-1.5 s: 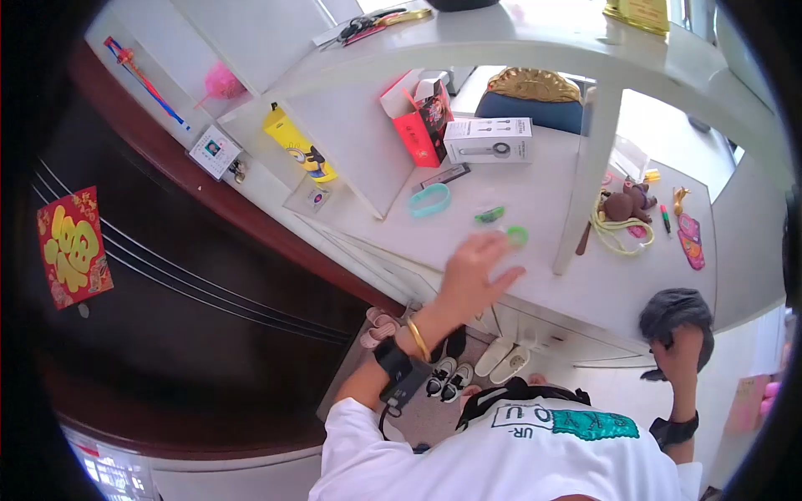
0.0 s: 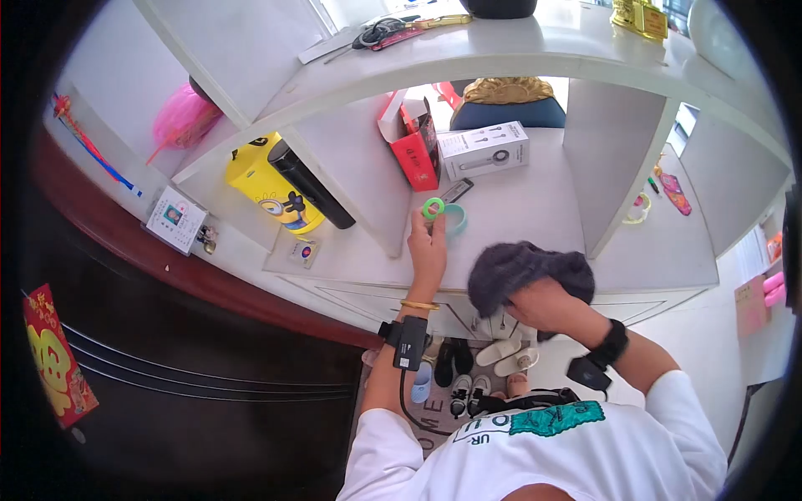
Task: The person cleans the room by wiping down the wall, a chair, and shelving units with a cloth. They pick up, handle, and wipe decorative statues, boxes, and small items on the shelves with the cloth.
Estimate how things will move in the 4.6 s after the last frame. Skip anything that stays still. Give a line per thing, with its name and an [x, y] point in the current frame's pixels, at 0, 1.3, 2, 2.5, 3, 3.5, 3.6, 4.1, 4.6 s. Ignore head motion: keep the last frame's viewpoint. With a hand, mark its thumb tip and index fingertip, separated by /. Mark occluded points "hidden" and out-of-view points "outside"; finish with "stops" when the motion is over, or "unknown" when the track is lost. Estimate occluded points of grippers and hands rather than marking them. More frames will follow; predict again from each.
dark gray cloth: [526, 273] [557, 282] [557, 283] [558, 278] [517, 245] [522, 234] stops
white handheld fan box: [484, 150] [497, 147] [533, 131] [495, 169] [399, 245] [411, 275] [418, 277] [391, 298] [375, 328]
small green ring: [432, 208] [568, 191] stops
left hand: [441, 212]/[435, 211] [508, 156]/[489, 114] [528, 148]/[521, 106] [486, 177]/[484, 138] [382, 275]/[382, 243] [402, 299]/[416, 290] [408, 305]/[424, 296] [380, 317]/[369, 310] [379, 335]/[343, 340]
right hand: [510, 307]/[507, 291] [540, 313]/[549, 309] [537, 311]/[537, 304] [535, 304]/[540, 299] [496, 228]/[497, 214] [522, 269]/[492, 248] [519, 271]/[491, 251] [534, 333]/[499, 276] [514, 401]/[478, 401]

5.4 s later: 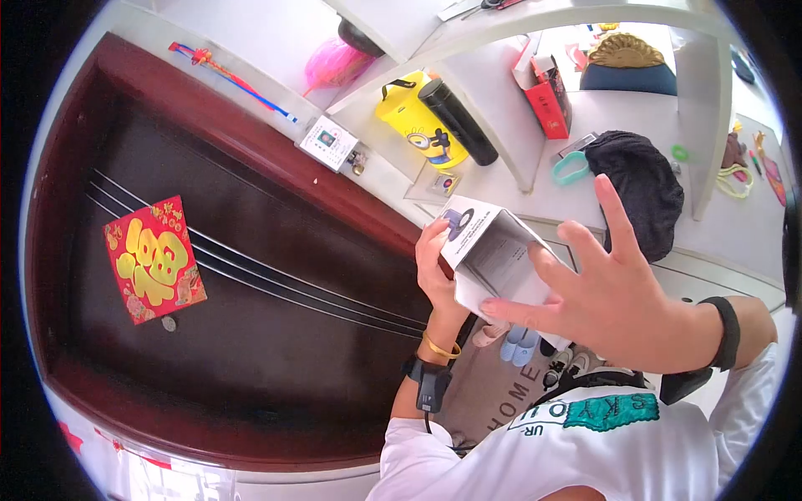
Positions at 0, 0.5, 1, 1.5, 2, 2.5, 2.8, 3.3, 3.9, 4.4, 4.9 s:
dark gray cloth: [639, 188] [639, 188] [639, 188] [639, 188] [639, 188] [639, 188] [639, 188] [639, 188] [637, 196] [646, 205] [656, 106]
white handheld fan box: [494, 257] [475, 270] [497, 267] [472, 260] [397, 322] [378, 362] [379, 366] [501, 311] [565, 172] [582, 148] [517, 226]
left hand: [480, 250]/[445, 235] [466, 257]/[433, 247] [488, 252]/[455, 242] [477, 238]/[435, 227] [422, 283]/[367, 281] [405, 328]/[341, 344] [408, 336]/[342, 357] [521, 329]/[490, 290] [570, 192]/[562, 169] [574, 152]/[585, 150] [501, 245]/[521, 227]
right hand: [549, 297]/[495, 299] [528, 316]/[472, 315] [558, 313]/[494, 318] [527, 325]/[449, 337] [426, 385]/[389, 394] [444, 424]/[406, 437] [461, 433]/[406, 445] [493, 337]/[481, 242] [632, 232]/[637, 198] [636, 214]/[632, 191] [682, 97]/[683, 84]

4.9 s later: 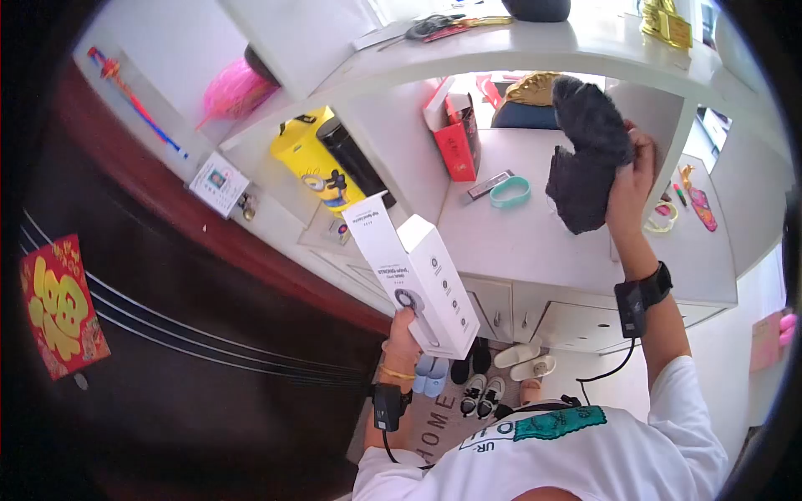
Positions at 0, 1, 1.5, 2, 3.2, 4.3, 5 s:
dark gray cloth: [586, 157] [533, 286] [390, 266] [416, 274] [377, 121] [731, 127] [660, 105]
white handheld fan box: [420, 282] [357, 415] [332, 434] [334, 444] [326, 435] [402, 407] [416, 414]
left hand: [404, 305]/[424, 281] [360, 433]/[358, 413] [337, 448]/[333, 430] [342, 458]/[331, 438] [348, 470]/[354, 451] [404, 426]/[414, 403] [417, 440]/[419, 414]
right hand: [617, 147]/[621, 134] [542, 297]/[523, 283] [389, 266]/[365, 252] [426, 276]/[406, 270] [383, 103]/[346, 66] [703, 67]/[698, 55] [641, 34]/[646, 27]

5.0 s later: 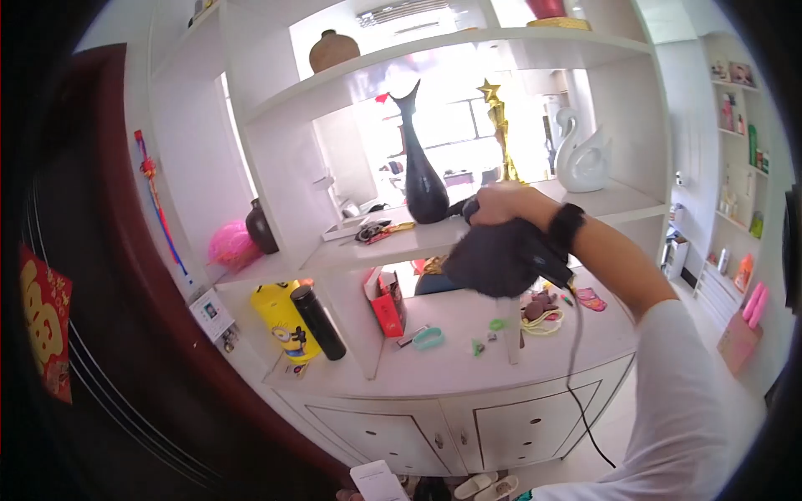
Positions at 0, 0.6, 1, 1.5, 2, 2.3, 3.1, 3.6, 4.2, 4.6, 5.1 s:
dark gray cloth: [495, 253] [656, 237] [661, 290] [673, 327] [714, 266] [751, 335] [685, 302] [659, 334] [663, 389] [658, 380] [688, 316]
white handheld fan box: [377, 482] [397, 463] [425, 359] [425, 329] [435, 328] [441, 327] stops
gold star trophy: [501, 133] [501, 133] [501, 133] [501, 133] [501, 133] [505, 140] [664, 266] [658, 329] [611, 404] [613, 373] [681, 332]
left hand: outside/[381, 493] [414, 500]/[398, 486] [450, 383]/[417, 367] [447, 352]/[410, 340] [522, 157]/[496, 146] [509, 146]/[505, 157] [646, 318]/[644, 304] [640, 362]/[640, 365] [587, 431]/[577, 428] [584, 390]/[575, 381] [670, 354]/[663, 351]
right hand: [480, 216]/[490, 206] [638, 200]/[641, 192] [668, 257]/[653, 245] [690, 286]/[678, 290] [737, 283]/[731, 270] [743, 298]/[738, 285] [682, 292]/[680, 266] [660, 307]/[651, 287] [686, 347]/[663, 344] [663, 346]/[651, 343] [701, 277]/[682, 279]

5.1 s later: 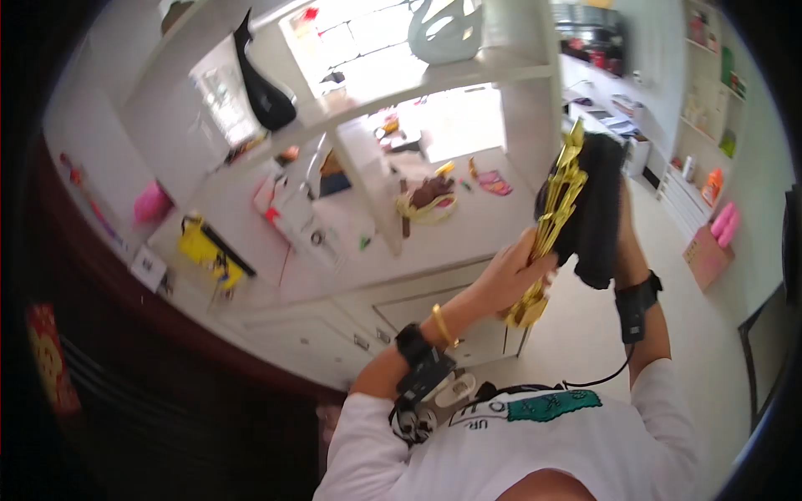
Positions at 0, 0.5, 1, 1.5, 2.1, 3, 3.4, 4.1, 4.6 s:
dark gray cloth: [591, 207] [526, 252] [534, 230] [555, 226] [547, 254] [554, 269] [512, 319] [523, 280] [522, 271]
gold star trophy: [551, 225] [496, 192] [490, 223] [491, 215] [500, 215] [447, 219] [475, 194] [498, 239] [452, 259]
left hand: [553, 255]/[546, 250] [494, 219]/[483, 205] [490, 238]/[489, 232] [486, 247]/[475, 224] [494, 250]/[481, 223] [466, 225]/[463, 215] [491, 223]/[495, 205] [520, 252]/[514, 227] [487, 234]/[487, 257]
right hand: [609, 157]/[580, 157] [521, 234]/[521, 234] [508, 244]/[495, 223] [525, 225]/[528, 216] [540, 247]/[536, 220] [538, 257]/[536, 243] [514, 248]/[496, 237] [506, 270]/[504, 249] [501, 287]/[503, 276]

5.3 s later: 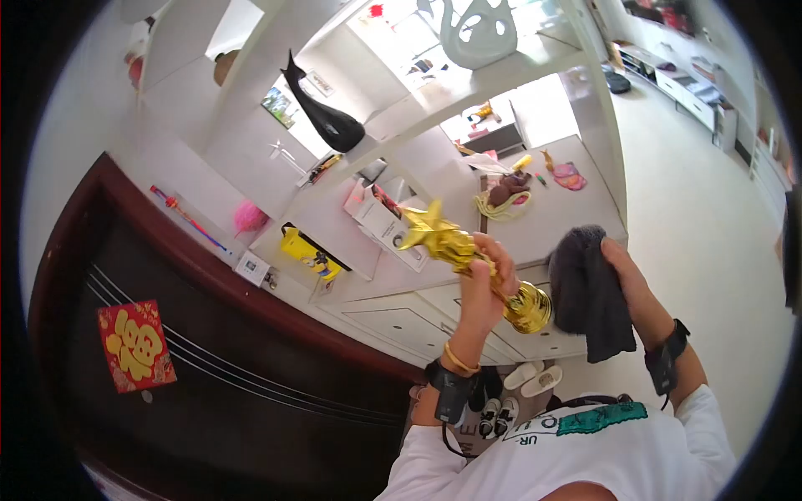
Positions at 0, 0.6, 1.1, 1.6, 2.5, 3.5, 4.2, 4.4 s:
dark gray cloth: [589, 291] [575, 305] [605, 263] [587, 256] [591, 261] [576, 152] [569, 252] [568, 207]
gold star trophy: [474, 263] [394, 194] [333, 77] [359, 68] [366, 68] stops
white ceramic swan: [476, 33] [476, 33] [476, 33] [476, 33] [476, 33] [498, 67] [435, 145] [486, 153]
left hand: [469, 258]/[492, 255] [379, 160]/[397, 173] [328, 50]/[324, 57] [357, 51]/[350, 51] [416, 45]/[403, 41] [481, 81]/[482, 89] [385, 171]/[398, 155] [449, 184]/[460, 176]
right hand: [595, 244]/[570, 240] [565, 299]/[561, 288] [597, 246]/[594, 234] [582, 238]/[579, 230] [590, 247]/[587, 235] [539, 190]/[554, 173] [542, 274]/[533, 246] [545, 229]/[549, 191]

